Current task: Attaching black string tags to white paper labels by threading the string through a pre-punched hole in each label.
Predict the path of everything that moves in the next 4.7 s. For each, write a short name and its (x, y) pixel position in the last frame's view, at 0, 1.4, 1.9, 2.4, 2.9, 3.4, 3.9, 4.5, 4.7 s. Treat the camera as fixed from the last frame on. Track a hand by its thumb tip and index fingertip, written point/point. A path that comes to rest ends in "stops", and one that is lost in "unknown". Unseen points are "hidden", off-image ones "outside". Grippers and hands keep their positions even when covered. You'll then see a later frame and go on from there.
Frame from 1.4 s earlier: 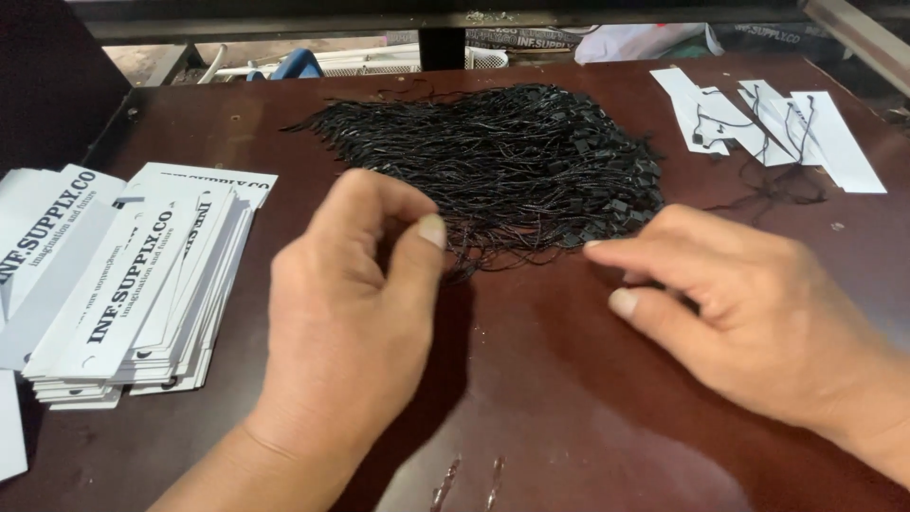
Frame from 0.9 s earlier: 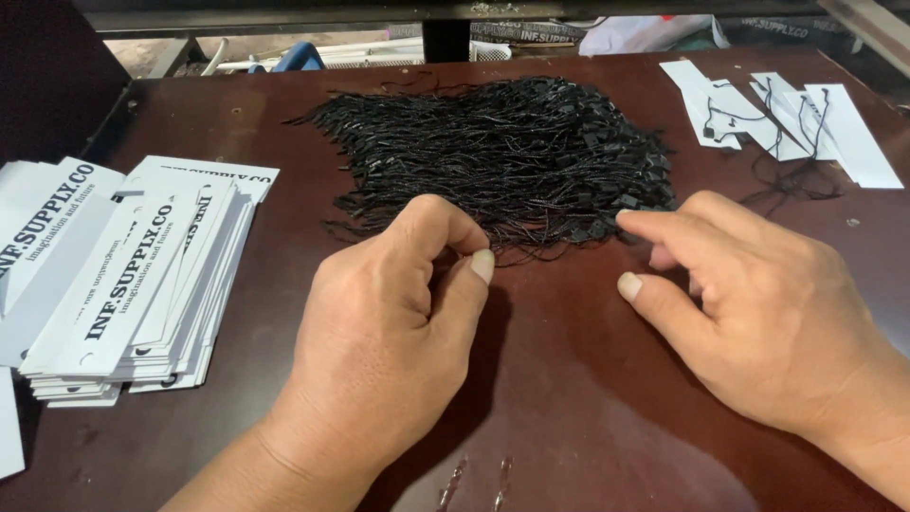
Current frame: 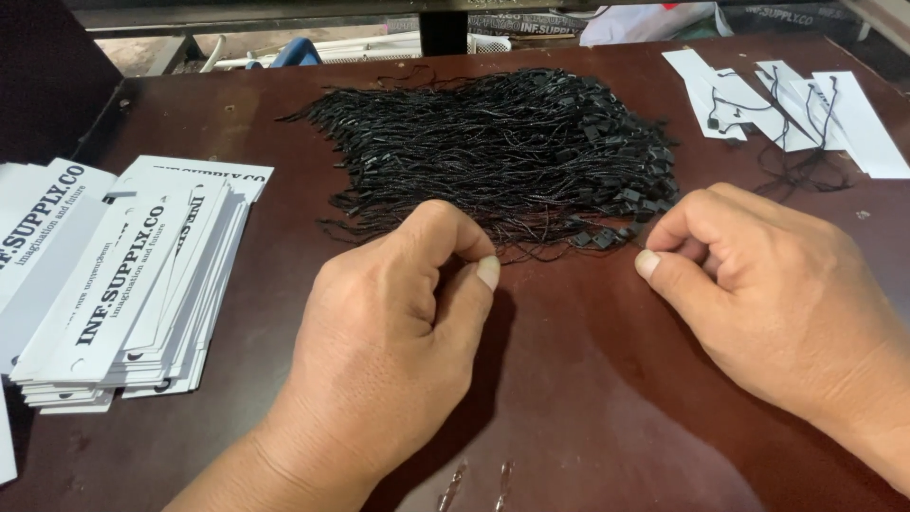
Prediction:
white printed paper label: (107, 277) (107, 277) (107, 277) (107, 277) (107, 277) (107, 277) (157, 289) (100, 271) (63, 248)
black string tag: (583, 252) (750, 215) (744, 227) (733, 237) (641, 262) (768, 258) (774, 256) stops
left hand: (477, 266)/(474, 281) (630, 232)/(634, 246) (693, 252)/(681, 257) (588, 217)/(600, 231) (566, 236)/(590, 219) (519, 235)/(519, 194) (176, 225)/(119, 249) (106, 166)/(108, 213) (47, 132)/(60, 183)
right hand: (658, 259)/(668, 270) (851, 203)/(855, 179) (815, 194)/(832, 174) (865, 245)/(859, 230) (684, 255)/(653, 211) (560, 298)/(552, 302) (564, 288)/(565, 300) stops

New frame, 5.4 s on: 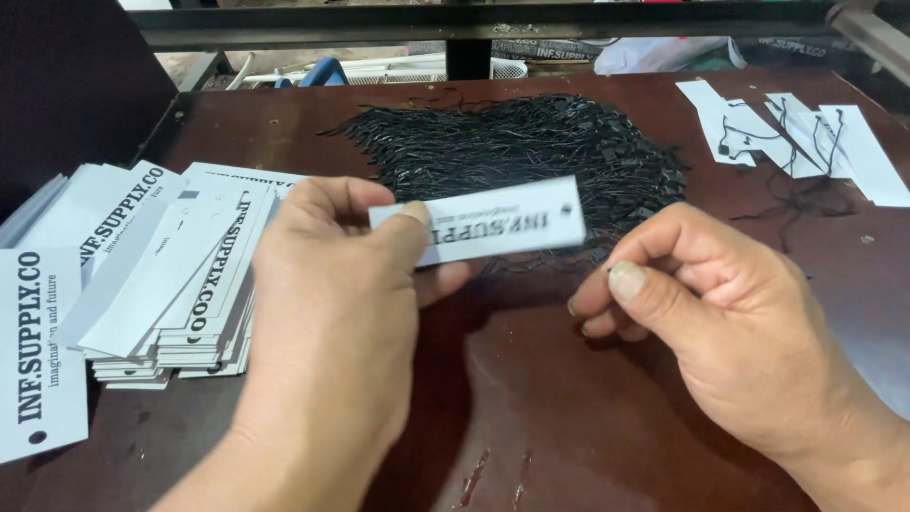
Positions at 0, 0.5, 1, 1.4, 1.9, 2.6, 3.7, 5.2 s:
white printed paper label: (481, 223) (617, 334) (615, 374) (637, 389) (632, 380) (693, 385) (672, 295) (872, 161)
black string tag: hidden hidden hidden hidden hidden hidden (640, 230) (857, 135)
left hand: (433, 221)/(426, 183) (569, 267)/(572, 282) (576, 327)/(602, 306) (594, 321)/(614, 292) (603, 307)/(612, 267) (605, 291)/(612, 291) (583, 257)/(587, 285) (668, 382)/(642, 381)
right hand: (605, 286)/(602, 301) (619, 272)/(619, 284) (620, 266)/(620, 278) (612, 273)/(615, 281) (614, 277)/(616, 283) (621, 278)/(607, 288) (687, 234)/(669, 244) unknown

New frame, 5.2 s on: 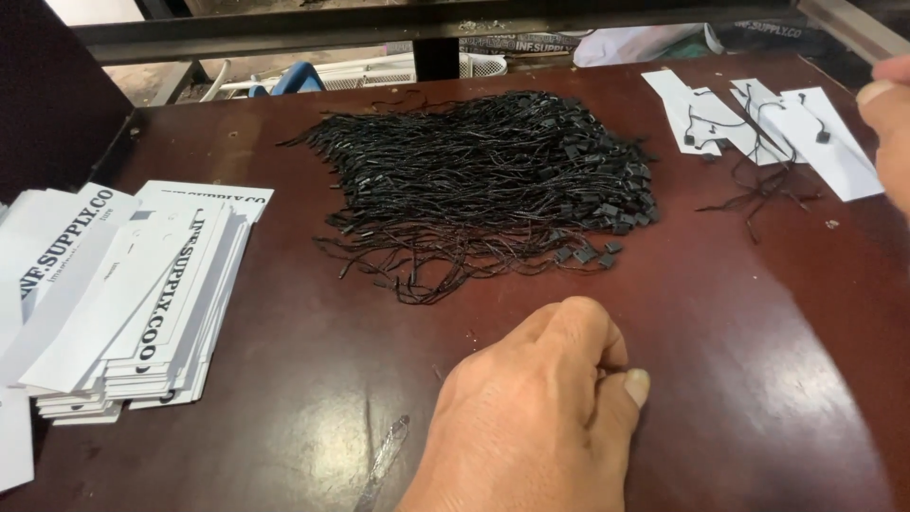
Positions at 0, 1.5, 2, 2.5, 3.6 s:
black string tag: hidden (585, 273) (614, 262) (611, 268) (635, 244)
left hand: (627, 379)/(602, 379) (546, 308)/(529, 324) (586, 304)/(585, 257) (573, 263)/(566, 282) (558, 242)/(544, 256)

